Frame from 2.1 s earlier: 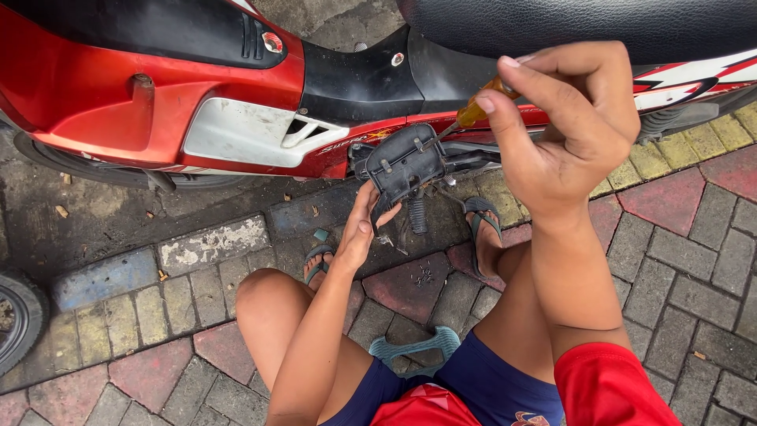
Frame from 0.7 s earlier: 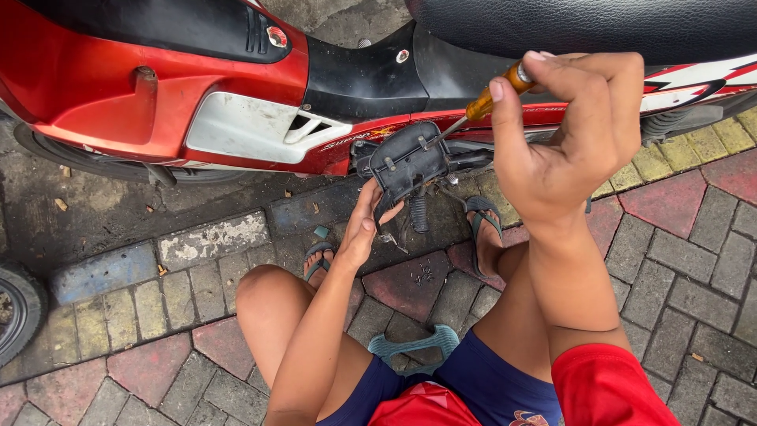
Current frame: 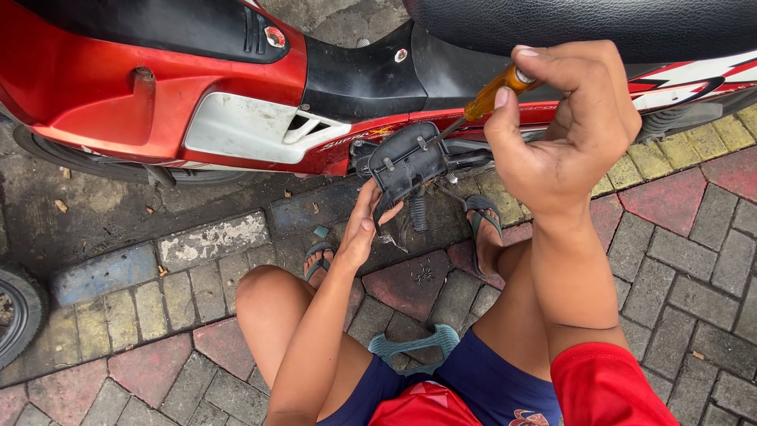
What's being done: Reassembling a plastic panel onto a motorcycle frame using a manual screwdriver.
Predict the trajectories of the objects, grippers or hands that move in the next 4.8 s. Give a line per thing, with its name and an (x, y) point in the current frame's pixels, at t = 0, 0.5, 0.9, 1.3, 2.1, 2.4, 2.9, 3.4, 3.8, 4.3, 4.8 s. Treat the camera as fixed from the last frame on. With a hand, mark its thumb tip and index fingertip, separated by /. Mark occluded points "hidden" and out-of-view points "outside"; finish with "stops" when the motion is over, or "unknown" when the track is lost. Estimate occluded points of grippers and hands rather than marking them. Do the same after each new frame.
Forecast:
right hand: (510, 83)/(523, 63) (499, 87)/(502, 61) (476, 78)/(508, 54) (506, 79)/(506, 61) (481, 98)/(506, 63) (525, 69)/(539, 52) (490, 89)/(509, 71) (499, 83)/(506, 57) (493, 88)/(512, 66) (476, 97)/(502, 77) (497, 90)/(505, 62)

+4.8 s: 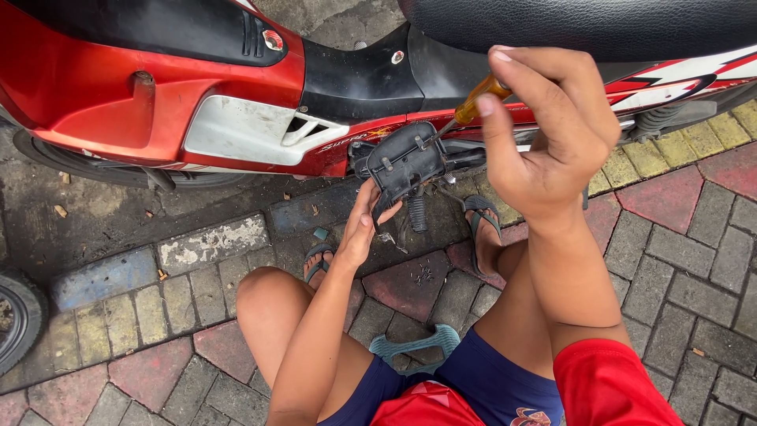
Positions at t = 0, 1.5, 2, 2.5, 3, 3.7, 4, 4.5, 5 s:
right hand: (490, 88)/(497, 60) (499, 79)/(515, 51) (508, 72)/(520, 51) (479, 95)/(492, 76) (486, 86)/(503, 62) (496, 88)/(498, 55) (493, 91)/(512, 66) (493, 90)/(521, 81) (482, 96)/(505, 77)

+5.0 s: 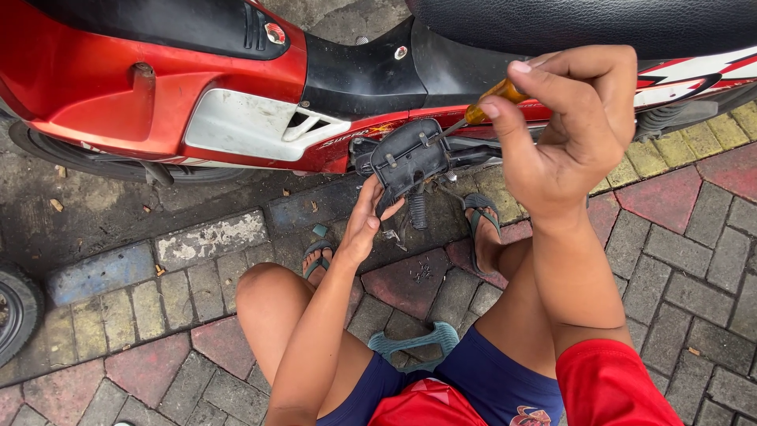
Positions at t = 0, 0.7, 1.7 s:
right hand: (493, 92)/(517, 73) (525, 82)/(542, 48) (511, 84)/(530, 51)

